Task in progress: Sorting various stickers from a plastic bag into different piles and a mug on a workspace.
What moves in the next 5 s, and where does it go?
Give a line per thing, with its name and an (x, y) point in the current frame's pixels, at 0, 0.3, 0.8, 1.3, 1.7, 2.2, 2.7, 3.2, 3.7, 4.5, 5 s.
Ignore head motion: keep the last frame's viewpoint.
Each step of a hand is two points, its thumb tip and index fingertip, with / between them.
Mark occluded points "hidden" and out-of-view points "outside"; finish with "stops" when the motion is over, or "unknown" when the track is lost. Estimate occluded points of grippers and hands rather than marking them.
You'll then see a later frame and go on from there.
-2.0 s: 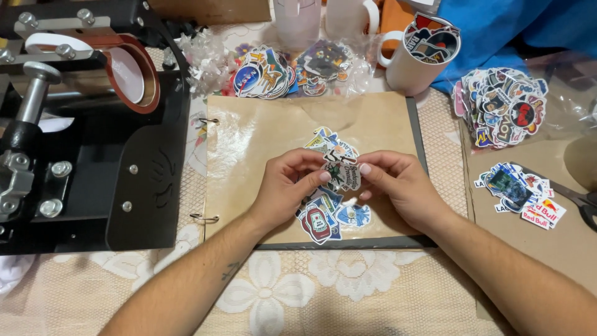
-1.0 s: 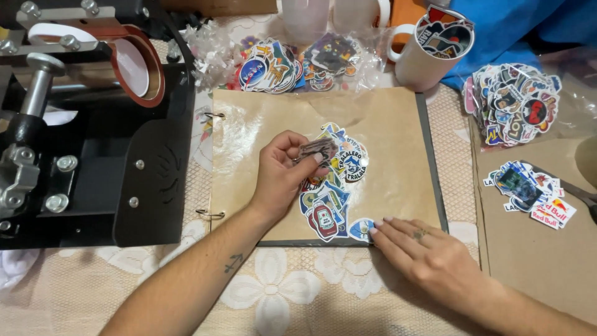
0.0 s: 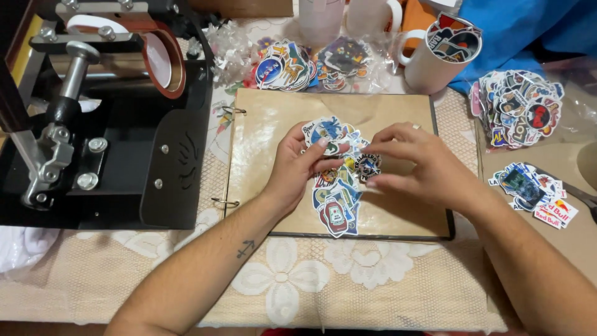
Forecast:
stack of assorted stickers: (325, 138) (323, 139) (334, 150) (297, 131) (301, 133) (315, 143) (319, 145) (332, 157) (336, 161) (267, 122) (249, 104)
light blue round sticker: (324, 132) (321, 134) (331, 146) hidden hidden hidden hidden hidden hidden hidden hidden
round Tralalero shark sticker: (368, 166) (366, 165) (346, 155) (299, 131) (303, 134) (318, 143) hidden hidden hidden hidden hidden
dark red badge sticker: (335, 217) (335, 217) (335, 217) (335, 217) (327, 209) (353, 149) (331, 145) (341, 154) (337, 158) hidden hidden
blue rectangular sticker: hidden hidden hidden hidden hidden hidden (362, 147) (357, 153) (349, 156) (271, 120) (254, 100)
left hand: (326, 141)/(326, 129) (322, 144)/(324, 125) (343, 159)/(339, 132) (300, 138)/(293, 118) (303, 138)/(298, 118) (324, 145)/(332, 134) (334, 147)/(335, 147) (347, 160)/(347, 154) (349, 166)/(350, 148) (270, 125)/(250, 104) (256, 106)/(236, 96)
right hand: (371, 186)/(361, 152) (369, 179)/(368, 154) (351, 150)/(352, 140) (329, 226)/(325, 176) (335, 220)/(336, 195) (358, 155)/(361, 144) (373, 140)/(373, 134) (352, 152)/(363, 140) (345, 157)/(355, 142) (333, 182)/(330, 163) (286, 142)/(287, 114)

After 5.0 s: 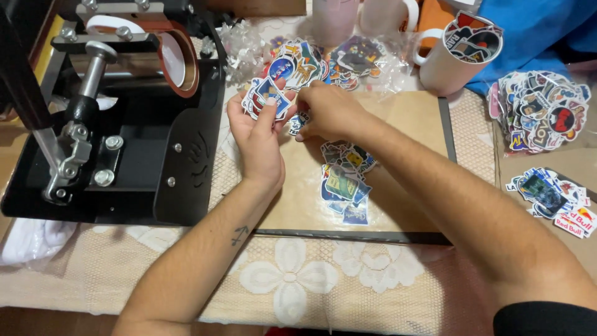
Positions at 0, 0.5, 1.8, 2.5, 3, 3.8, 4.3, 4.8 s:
stack of assorted stickers: (266, 100) (301, 118) (323, 138) (309, 133) (322, 143) (314, 137) (312, 137) (320, 141)
green rectangular sticker with yellow lettering: (341, 184) (341, 184) (326, 134) (312, 137) (312, 138) (313, 139) (313, 138) (320, 142)
navy and green card sticker: hidden hidden (338, 194) (333, 192) (335, 148) (357, 147) (361, 128) (347, 135)
blue square sticker with gold emblem: (354, 213) (354, 213) (354, 213) (354, 213) (319, 174) (328, 187) stops
left hand: (272, 102)/(253, 92) (287, 99)/(301, 101) (306, 114)/(334, 112) (305, 121)/(311, 110) (303, 116)/(333, 120) (339, 150)/(329, 119) (325, 126)/(326, 120) (344, 156)/(337, 122)
right hand: (300, 139)/(301, 111) (334, 100)/(338, 92) (333, 125)/(334, 109) (336, 203)/(325, 183) (341, 144)/(340, 129) (359, 139)/(355, 134) (367, 120)/(365, 115) (354, 126)/(347, 122)

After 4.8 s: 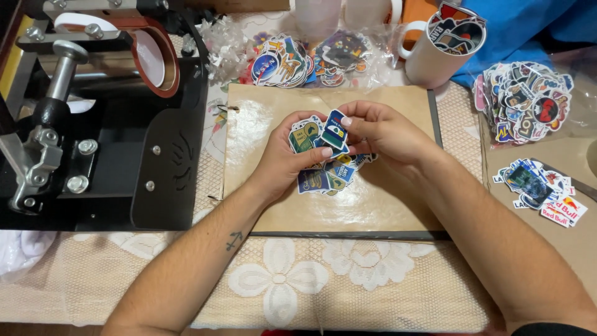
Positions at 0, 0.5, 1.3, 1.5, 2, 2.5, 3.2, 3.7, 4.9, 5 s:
stack of assorted stickers: (307, 136) (315, 140) (296, 129) (296, 130) (298, 130) (303, 133) (304, 133) (301, 132) (295, 131) (295, 131)
navy and green card sticker: (335, 130) (327, 130) (296, 127) (296, 127) (297, 128) (303, 130) hidden hidden hidden hidden
blue square sticker with gold emblem: (313, 180) (313, 180) (313, 180) (313, 180) (313, 180) (313, 180) (313, 180) (327, 179) (300, 132) (301, 132)
left hand: (332, 151)/(323, 117) (307, 121)/(324, 114) (298, 123)/(298, 103) (299, 122)/(300, 103) (301, 123)/(303, 104) (297, 116)/(309, 108) (314, 138)/(314, 105) (300, 123)/(306, 105) (299, 126)/(295, 103) (299, 126)/(295, 103)
right hand: (341, 120)/(334, 117) (334, 121)/(331, 111) (324, 192)/(321, 171) (324, 191)/(319, 173) (326, 198)/(327, 175) (326, 162)/(329, 150) (338, 179)/(325, 150) (334, 180)/(335, 173) (312, 199)/(310, 182) (312, 199)/(312, 182)

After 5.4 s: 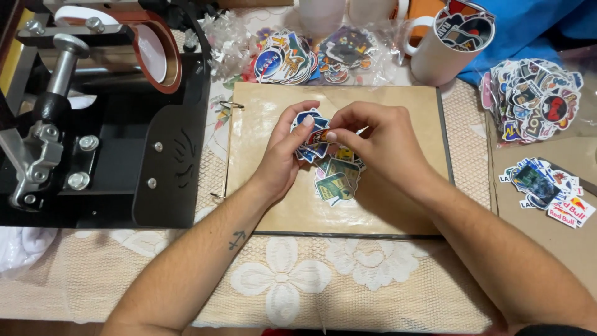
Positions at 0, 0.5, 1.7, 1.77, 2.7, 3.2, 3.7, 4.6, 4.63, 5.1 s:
stack of assorted stickers: (311, 135) (301, 127) (315, 141) (316, 140) (327, 129) (422, 43) (464, 28) stops
small bunch of mixed stickers: hidden hidden hidden hidden hidden (322, 171) (322, 171) (311, 165) (310, 165) (329, 137)
red and yellow logo sticker: (321, 137) (308, 130) hidden hidden hidden hidden hidden hidden hidden hidden
green stickers with yellow lettering: (337, 181) (333, 180) (339, 120) (340, 120) (333, 127) (425, 39) (466, 27) stops
left hand: (305, 122)/(311, 106) (307, 130)/(296, 107) (306, 118)/(325, 115) (313, 123)/(325, 116) (310, 126)/(311, 94) (313, 130)/(296, 89) (299, 115)/(299, 98) (277, 108)/(285, 97) (277, 108)/(285, 97) (324, 126)/(316, 109)
right hand: (327, 139)/(326, 129) (339, 191)/(337, 129) (341, 127)/(346, 100) (339, 126)/(345, 100) (324, 132)/(321, 106) (426, 42)/(429, 16) (470, 25)/(472, 10) (309, 183)/(309, 153) (309, 183)/(308, 153) (321, 139)/(326, 119)

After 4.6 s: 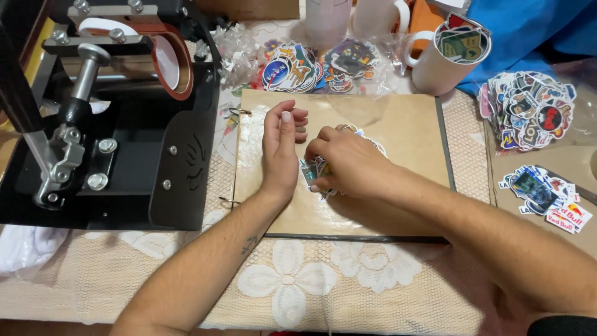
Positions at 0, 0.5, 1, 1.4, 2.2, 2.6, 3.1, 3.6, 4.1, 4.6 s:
small bunch of mixed stickers: (314, 170) (333, 143) (335, 139) (335, 143) (334, 140) stops
left hand: (284, 115)/(291, 105) (329, 132)/(321, 117) (308, 122)/(311, 122) (330, 140)/(327, 130) (325, 134)/(318, 121) (323, 134)/(316, 121) (326, 136)/(320, 121) (328, 139)/(319, 121) (327, 138)/(317, 118) (334, 145)/(326, 123)
right hand: (313, 187)/(313, 158) (326, 145)/(330, 126) (347, 151)/(344, 122) (347, 149)/(341, 112) (346, 149)/(347, 130) (346, 144)/(350, 133) (347, 134)/(360, 125) (353, 132)/(357, 121) (355, 127)/(362, 121) (350, 131)/(357, 120)

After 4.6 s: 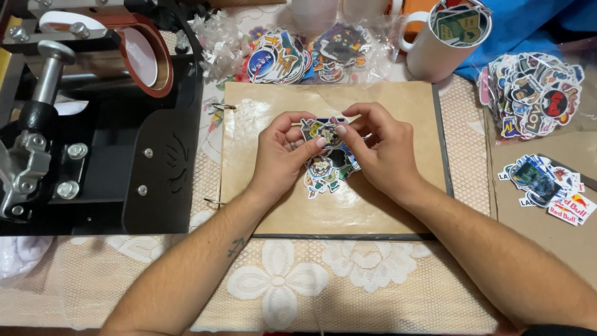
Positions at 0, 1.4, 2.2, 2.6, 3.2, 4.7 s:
small bunch of mixed stickers: (323, 133) (320, 132) (291, 116) (293, 117) (310, 128) (280, 115)
olive gray sticker: hidden hidden (305, 150) (313, 149) (317, 134) (282, 117)
left hand: (324, 141)/(315, 118) (322, 141)/(320, 117) (292, 120)/(289, 100) (292, 123)/(289, 101) (310, 129)/(314, 110) (278, 114)/(279, 99)
right hand: (340, 126)/(347, 114) (335, 127)/(336, 116) (316, 163)/(315, 135) (325, 144)/(324, 133) (328, 133)/(331, 126) (354, 131)/(349, 130)

